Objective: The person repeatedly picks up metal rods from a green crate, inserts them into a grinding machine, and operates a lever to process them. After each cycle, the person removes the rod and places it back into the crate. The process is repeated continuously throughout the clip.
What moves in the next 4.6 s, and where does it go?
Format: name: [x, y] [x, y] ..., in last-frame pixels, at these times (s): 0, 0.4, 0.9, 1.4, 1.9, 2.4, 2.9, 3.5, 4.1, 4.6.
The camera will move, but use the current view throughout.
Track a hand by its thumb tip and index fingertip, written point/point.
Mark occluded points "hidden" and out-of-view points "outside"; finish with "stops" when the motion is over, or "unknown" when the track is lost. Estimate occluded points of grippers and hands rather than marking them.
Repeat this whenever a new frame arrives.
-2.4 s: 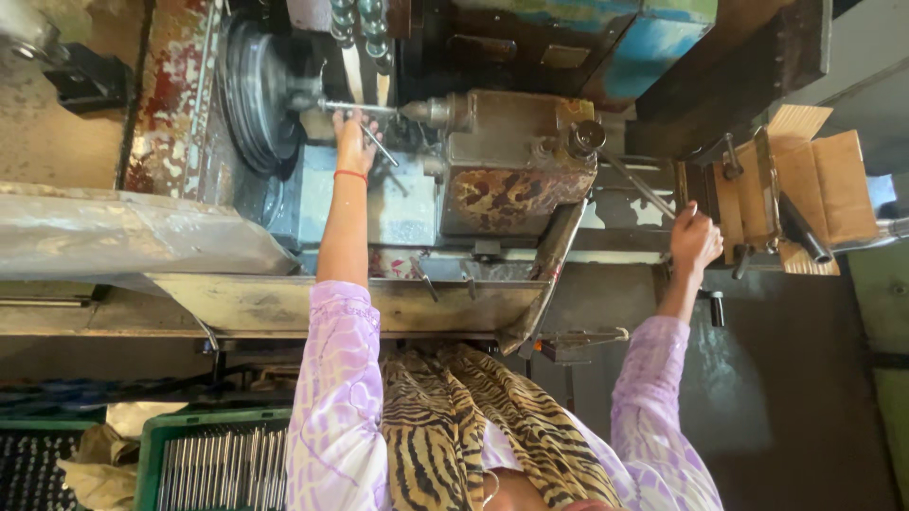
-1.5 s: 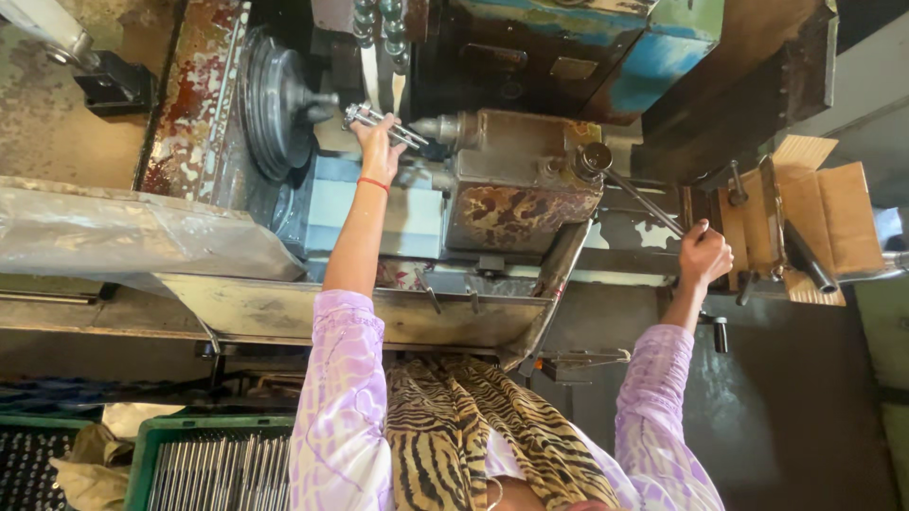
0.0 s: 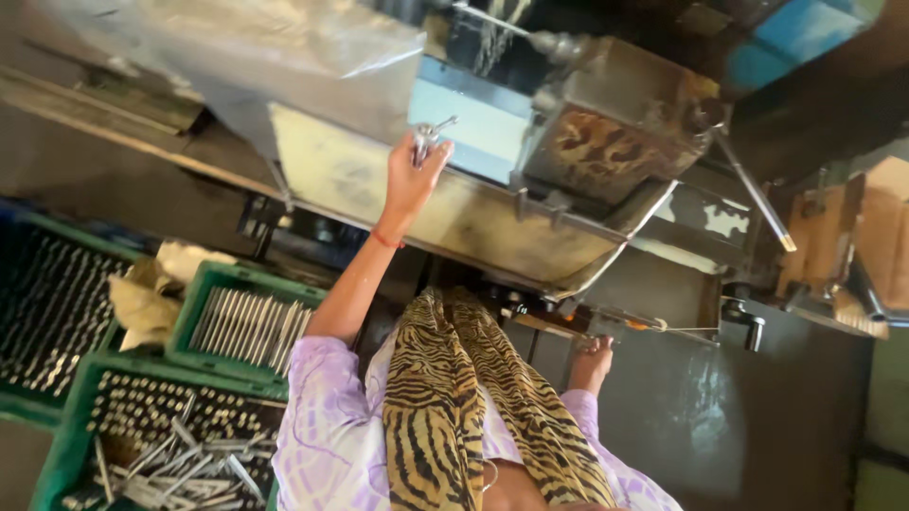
steel rod: [420, 148] [288, 276] [214, 378] [188, 379] [234, 382] hidden hidden hidden hidden hidden
steel rod: hidden hidden hidden hidden hidden hidden [214, 447] [265, 418] [281, 446] [292, 446]
metal ring clamp: [429, 133] [297, 268] [221, 370] [190, 376] [299, 347] [351, 372] [348, 380] [277, 384] [305, 416] [308, 419]
thin metal hex key: hidden hidden hidden hidden [342, 354] [391, 385] [387, 393] [324, 390] [346, 410] [364, 426]
left hand: [448, 143]/[440, 145] [313, 270]/[292, 274] [228, 354]/[222, 378] [188, 357]/[207, 361] [246, 398]/[238, 383] [203, 413]/[223, 439] [212, 423]/[215, 415] [268, 408]/[245, 391] [306, 452]/[289, 429] [314, 443]/[300, 429]
right hand: [602, 328]/[598, 330] [477, 296]/[476, 285] [252, 341]/[253, 350] [201, 374]/[205, 361] [333, 353]/[335, 343] [379, 379]/[381, 370] [375, 388]/[377, 377] [314, 394]/[313, 378] [348, 387]/[338, 390] [360, 374]/[355, 399]

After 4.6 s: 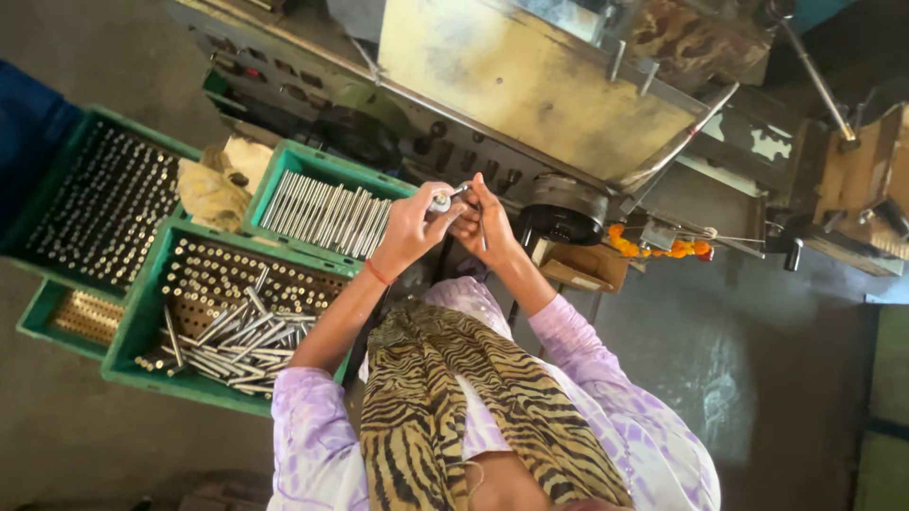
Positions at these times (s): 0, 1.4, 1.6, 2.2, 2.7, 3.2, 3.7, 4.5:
steel lever handle: [818, 80] [818, 80] [818, 80] [818, 80] [818, 80] [818, 80] [858, 8] [832, 30]
steel rod: [438, 206] [453, 212] [451, 206] [459, 222] [462, 216] [397, 170] outside outside
metal ring clamp: [442, 200] [459, 208] [459, 196] [464, 205] [467, 204] [403, 167] outside hidden
thin metal hex key: [481, 227] [502, 228] [497, 215] [519, 233] [512, 238] [564, 177] hidden hidden
left hand: [459, 204]/[447, 189] [485, 213]/[474, 201] [479, 204]/[473, 200] [488, 210]/[480, 205] [492, 210]/[482, 204] [416, 169]/[404, 162] [605, 2]/outside outside
right hand: [483, 174]/[475, 200] [495, 227]/[493, 213] [483, 218]/[492, 205] [514, 251]/[512, 248] [511, 247]/[509, 247] [549, 173]/[564, 182] [845, 33]/[841, 61] [882, 50]/[860, 84]

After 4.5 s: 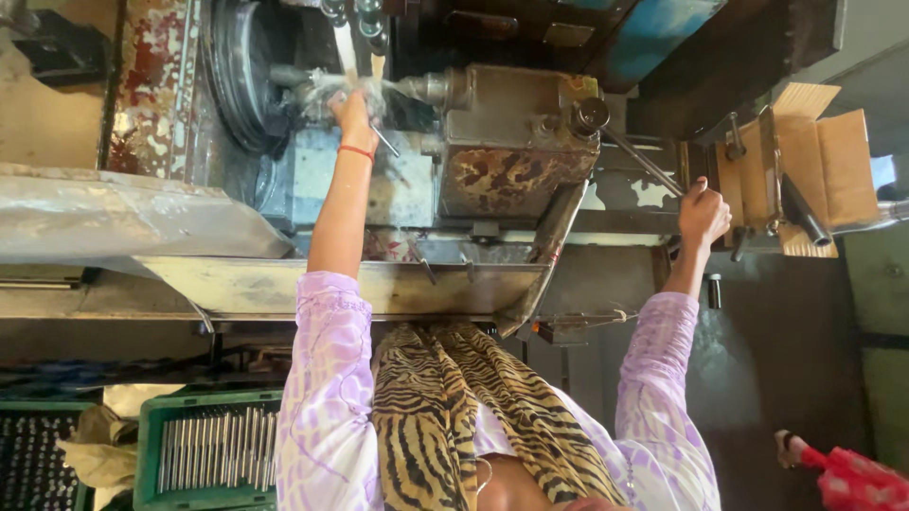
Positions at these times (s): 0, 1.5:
steel rod: [381, 138] [390, 81]
left hand: [363, 72]/[344, 73] [379, 50]/[352, 42]

